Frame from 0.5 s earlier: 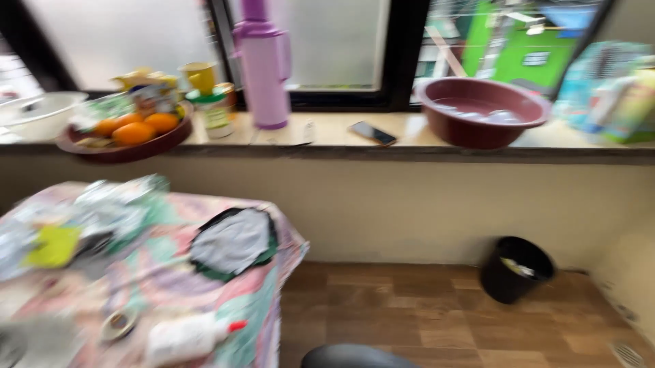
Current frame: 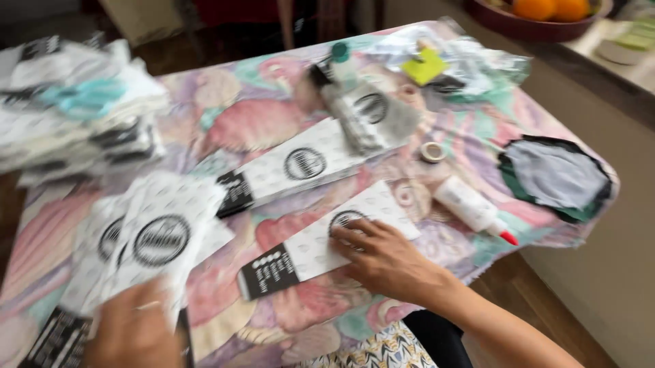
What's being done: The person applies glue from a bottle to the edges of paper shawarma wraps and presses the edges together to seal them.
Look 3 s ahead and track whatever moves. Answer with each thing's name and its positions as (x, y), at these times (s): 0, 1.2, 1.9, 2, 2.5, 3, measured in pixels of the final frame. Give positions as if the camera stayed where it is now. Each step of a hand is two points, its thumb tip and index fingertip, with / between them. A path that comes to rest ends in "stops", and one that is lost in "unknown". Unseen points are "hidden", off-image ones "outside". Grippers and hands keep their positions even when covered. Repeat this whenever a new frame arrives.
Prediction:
white glue bottle with red tip: (471, 206) (410, 224) (369, 243) (343, 255) (383, 223) (423, 202)
white and black paper shawarma wrap: (327, 241) (317, 244) (316, 245) stops
left hand: (139, 300)/(166, 281) (270, 276)/(267, 265) (263, 267)/(261, 272) (265, 262)/(263, 270) (283, 281)/(278, 274) (291, 291)/(287, 288)
right hand: (339, 276)/(334, 254) (413, 239)/(425, 219) (365, 255)/(380, 226) (336, 270)/(349, 238) (390, 226)/(403, 190) (385, 237)/(379, 234)

